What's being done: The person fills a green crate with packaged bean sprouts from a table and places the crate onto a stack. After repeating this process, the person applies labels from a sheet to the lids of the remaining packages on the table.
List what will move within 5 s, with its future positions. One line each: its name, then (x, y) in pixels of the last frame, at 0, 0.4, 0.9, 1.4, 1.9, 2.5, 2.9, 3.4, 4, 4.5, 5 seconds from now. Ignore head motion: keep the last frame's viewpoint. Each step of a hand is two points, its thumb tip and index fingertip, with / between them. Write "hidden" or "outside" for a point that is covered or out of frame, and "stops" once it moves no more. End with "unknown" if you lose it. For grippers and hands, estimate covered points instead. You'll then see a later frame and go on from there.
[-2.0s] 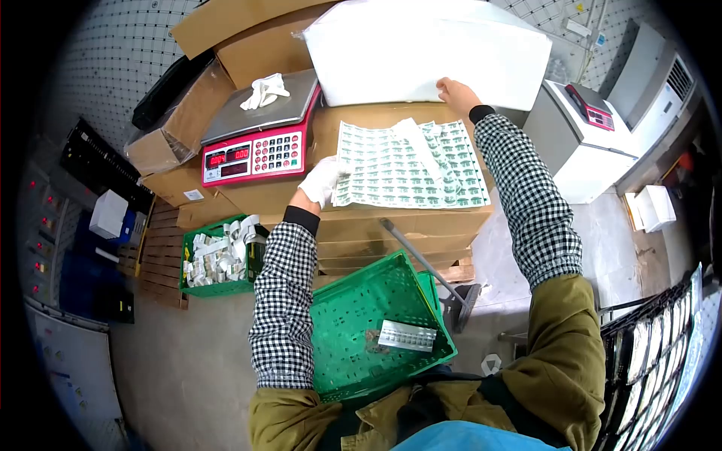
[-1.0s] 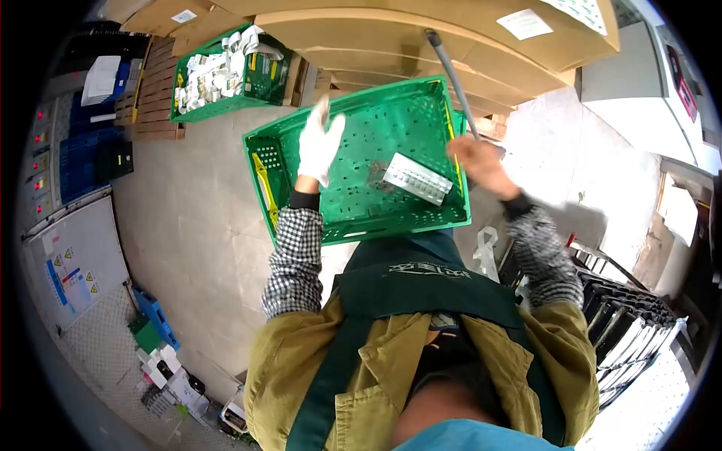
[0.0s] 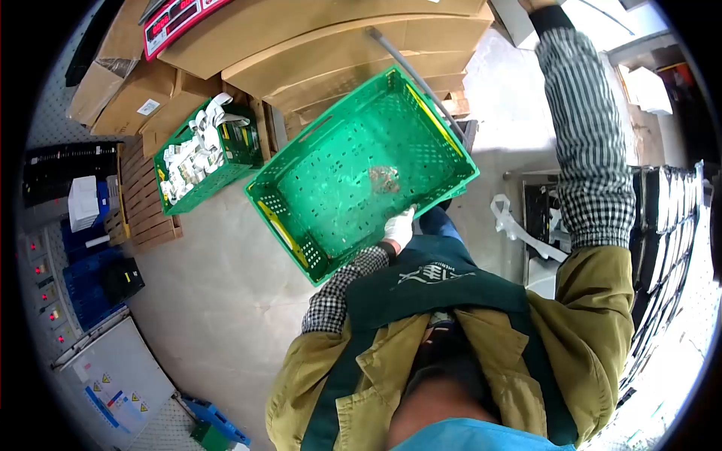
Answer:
tray of bean sprouts: hidden hidden hidden (663, 194) (645, 177) (597, 141) (519, 173) (484, 164) (310, 178) (308, 186) (308, 186)
tray of bean sprouts: hidden hidden hidden (643, 196) (625, 197) (581, 201) (506, 230) (489, 225) (339, 202) (332, 212) (332, 212)
tray of bean sprouts: hidden hidden hidden hidden hidden hidden (694, 187) (619, 150) (403, 119) (347, 145) (345, 145)
tray of bean sprouts: hidden hidden hidden hidden hidden hidden (677, 183) (680, 172) (436, 160) (372, 171) (370, 171)
left hand: (408, 219)/(414, 207) (415, 214)/(419, 201) (517, 188)/(510, 156) (664, 172)/(661, 163) (709, 180)/(708, 169) (593, 159)/(592, 147) (500, 190)/(488, 189) (455, 193)/(440, 193) (291, 202)/(292, 205) (349, 215)/(354, 214) (372, 188)/(374, 184)
right hand: outside (503, 212)/(503, 218) (607, 294)/(604, 287) (685, 234)/(684, 234) (684, 189)/(685, 195) (686, 177)/(687, 184) (684, 172)/(684, 180) (699, 165)/(702, 174) (447, 111)/(451, 106) (378, 141)/(387, 131) (460, 159)/(455, 147)

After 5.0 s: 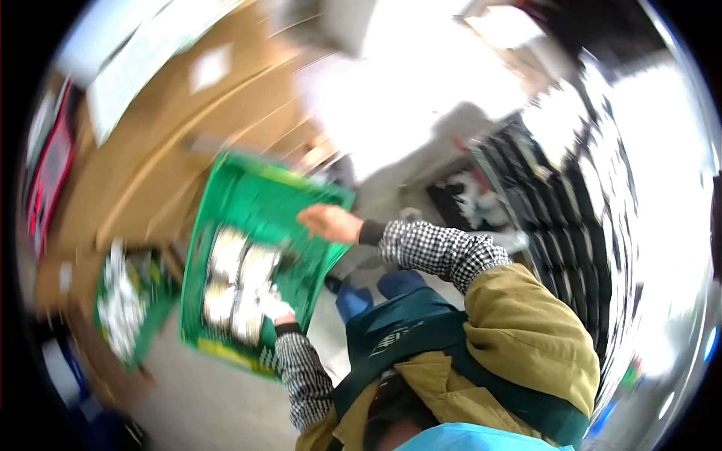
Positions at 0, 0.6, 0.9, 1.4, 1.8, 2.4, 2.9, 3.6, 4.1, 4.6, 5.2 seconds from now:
tray of bean sprouts: hidden (605, 167) (614, 165) (633, 98) (497, 120) (208, 343) (222, 308) (279, 332) hidden hidden (278, 332)
tray of bean sprouts: hidden (587, 189) (597, 187) (613, 127) (484, 192) (261, 357) (277, 314) (293, 282) stops
tray of bean sprouts: hidden (610, 141) (606, 141) (603, 135) (527, 135) (275, 180) (243, 204) stops
tray of bean sprouts: hidden (595, 150) (590, 150) (584, 147) (592, 133) (324, 204) (278, 214) stops
tray of bean sprouts: hidden hidden hidden hidden hidden hidden hidden hidden (617, 214) (619, 213) (630, 176)
tray of bean sprouts: hidden hidden hidden hidden hidden hidden hidden hidden (639, 183) (620, 175) (616, 111)
tray of bean sprouts: hidden hidden hidden hidden hidden hidden hidden hidden (628, 194) (603, 186) (620, 164)
left hand: (265, 284)/(266, 278) (595, 150)/(586, 142) (610, 145)/(601, 136) (611, 74)/(605, 67) (455, 133)/(436, 137) (214, 375)/(219, 379) (232, 346)/(238, 347) (292, 329)/(283, 332) (395, 214)/(385, 213) (610, 205)/(604, 195) (598, 176)/(585, 175)
right hand: (312, 229)/(303, 217) (618, 160)/(615, 163) (618, 164)/(617, 167) (612, 156)/(614, 162) (616, 120)/(617, 128) (295, 165)/(301, 158) (278, 296)/(275, 275) (311, 271)/(303, 265) (635, 200)/(634, 199) (623, 194)/(622, 201) (643, 130)/(645, 129)

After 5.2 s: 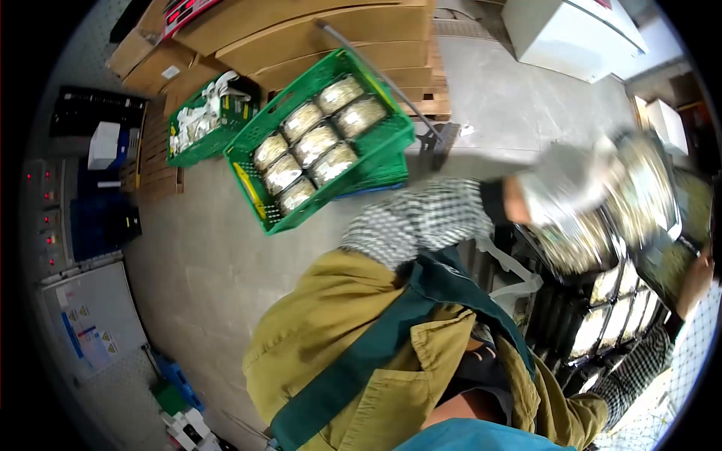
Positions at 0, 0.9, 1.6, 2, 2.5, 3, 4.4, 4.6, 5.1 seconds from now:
tray of bean sprouts: (641, 189) (237, 140) hidden hidden hidden (309, 175) hidden hidden hidden
tray of bean sprouts: (575, 239) (279, 168) hidden hidden hidden (279, 171) stops
tray of bean sprouts: (690, 209) (305, 153) hidden hidden hidden hidden hidden hidden hidden
tray of bean sprouts: (666, 267) (325, 174) hidden hidden hidden hidden hidden hidden hidden
tray of bean sprouts: hidden hidden hidden (614, 388) (613, 382) (656, 353) hidden hidden hidden
tray of bean sprouts: hidden hidden hidden (585, 398) (583, 393) (618, 358) hidden hidden hidden
left hand: (606, 182)/(595, 180) (249, 166)/(243, 163) (451, 154)/(454, 132) (609, 369)/(621, 349) (613, 369)/(616, 353) (654, 332)/(657, 317) (347, 104)/(335, 90) (542, 87)/(548, 65) (680, 192)/(676, 183)
right hand: (706, 244)/(709, 248) (321, 137)/(320, 140) (613, 264)/(620, 253) (624, 393)/(618, 397) (630, 380)/(626, 384) (650, 369)/(645, 375) (494, 137)/(494, 126) (646, 301)/(654, 299) (653, 356)/(656, 356)

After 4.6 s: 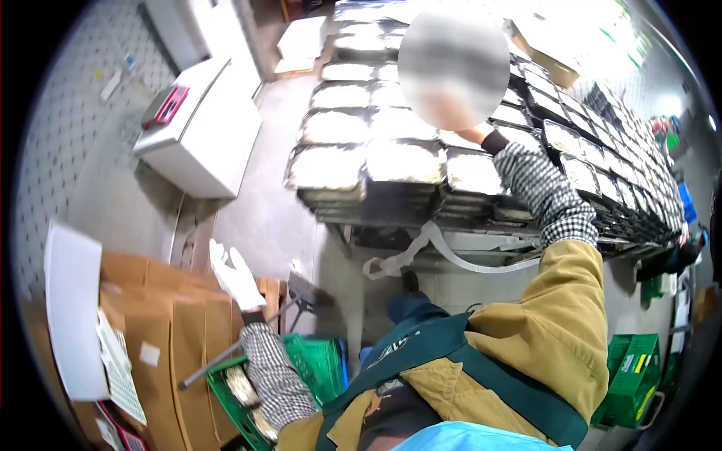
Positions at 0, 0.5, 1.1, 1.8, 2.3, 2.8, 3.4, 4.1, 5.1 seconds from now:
tray of bean sprouts: hidden (359, 44) (365, 41) (402, 71) (379, 61) (333, 379) (350, 439) outside (312, 450)
tray of bean sprouts: hidden (410, 46) (410, 46) (410, 47) (389, 23) (271, 360) outside stops
tray of bean sprouts: hidden hidden (472, 62) (463, 76) (476, 70) (338, 262) (294, 366) (282, 382) (288, 376)
tray of bean sprouts: hidden hidden (468, 40) (459, 47) (457, 40) (275, 254) (262, 383) stops
left hand: (234, 253)/(214, 243) (338, 56)/(331, 60) (341, 40)/(338, 38) (392, 40)/(377, 43) (366, 12)/(358, 13) (280, 405)/(283, 408) outside (323, 450)/outside (289, 390)/(289, 394)
right hand: (433, 114)/(430, 104) (497, 65)/(497, 60) (469, 76)/(469, 71) (469, 47)/(480, 50) (478, 36)/(477, 34) (278, 219)/(279, 208) (261, 372)/(265, 364) (283, 377)/(267, 379) (274, 361)/(273, 347)

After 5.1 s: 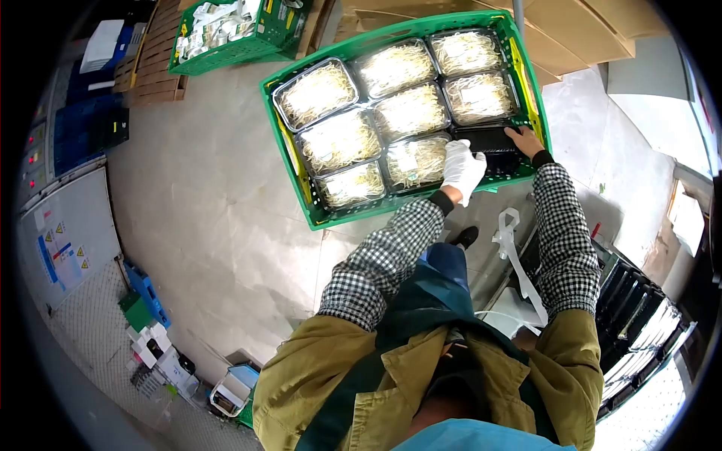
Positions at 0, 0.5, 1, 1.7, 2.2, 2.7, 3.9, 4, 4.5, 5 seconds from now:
tray of bean sprouts: (487, 147) (507, 147) hidden hidden hidden hidden hidden hidden (509, 157) (509, 157)
tray of bean sprouts: hidden hidden hidden outside outside (537, 319) (344, 189) stops
tray of bean sprouts: hidden hidden hidden (514, 441) (528, 449) (508, 345) (335, 264) (340, 258) (433, 162) hidden
tray of bean sprouts: hidden hidden hidden (563, 448) hidden hidden (404, 74) (383, 59) (390, 63) (390, 63)
tray of bean sprouts: hidden hidden hidden (557, 434) hidden hidden (429, 143) (402, 115) (412, 115) (412, 115)
left hand: (480, 154)/(466, 145) (483, 174)/(484, 166) (615, 300)/(626, 287) (541, 447)/(550, 437) outside (499, 349)/(486, 341) (287, 226)/(292, 218) (294, 221)/(302, 217) (412, 147)/(400, 138) (566, 361)/(578, 351)
right hand: (507, 130)/(518, 130) (531, 169)/(525, 159) (574, 419)/(579, 416) (548, 450)/(546, 449) (557, 444)/(556, 444) (563, 449)/(563, 449) (462, 76)/(469, 79) (430, 67)/(439, 64) (569, 248)/(564, 241) outside

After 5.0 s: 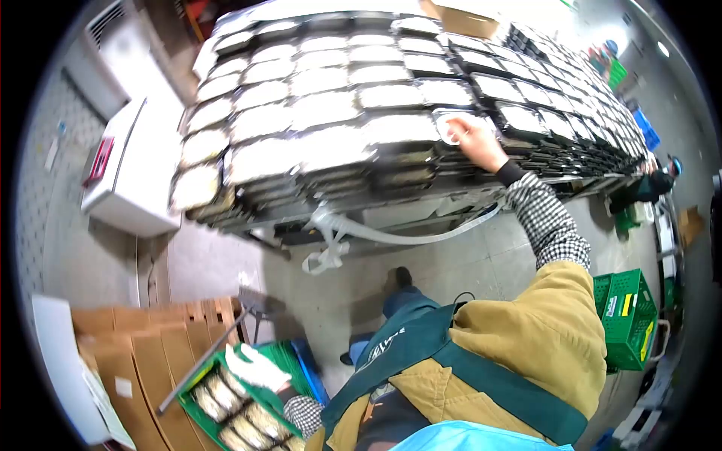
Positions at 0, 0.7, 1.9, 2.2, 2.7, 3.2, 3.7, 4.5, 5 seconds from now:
green plastic crate: (243, 408) (243, 408) (243, 408) (243, 408) (253, 424) (274, 433) (410, 428) (446, 403) (482, 413)
tray of bean sprouts: outside outside outside outside outside outside (462, 405) (468, 379) (495, 390)
tray of bean sprouts: hidden hidden (264, 418) (264, 418) (264, 427) (285, 432) (416, 420) (446, 393) (476, 404)
tray of bean sprouts: (230, 448) (230, 448) (230, 448) (230, 448) outside outside outside (452, 415) (483, 424)
tray of bean sprouts: (242, 441) (242, 441) (242, 441) (242, 441) (248, 443) outside (419, 439) (448, 405) (480, 414)
tray of bean sprouts: hidden (422, 67) (203, 412) (203, 412) (202, 419) (220, 439) outside (430, 427) (432, 429)
tray of bean sprouts: hidden (511, 76) (188, 395) (203, 407) (214, 423) (235, 435) (375, 448) (425, 416) (427, 416)
tray of bean sprouts: hidden (520, 117) (223, 374) (226, 391) (229, 402) (237, 406) (363, 423) (416, 401) (422, 403)
left hand: (240, 347)/(227, 347) (461, 56)/(452, 62) (221, 425)/(221, 429) outside outside outside (473, 419)/(472, 412) (481, 381)/(480, 377) (474, 389)/(470, 388)
right hand: (452, 128)/(449, 126) (524, 95)/(529, 105) (182, 341)/(178, 337) (194, 381)/(188, 378) (195, 379)/(195, 371) (191, 393)/(191, 378) (324, 439)/(308, 432) (394, 414)/(393, 412) (413, 401)/(409, 400)

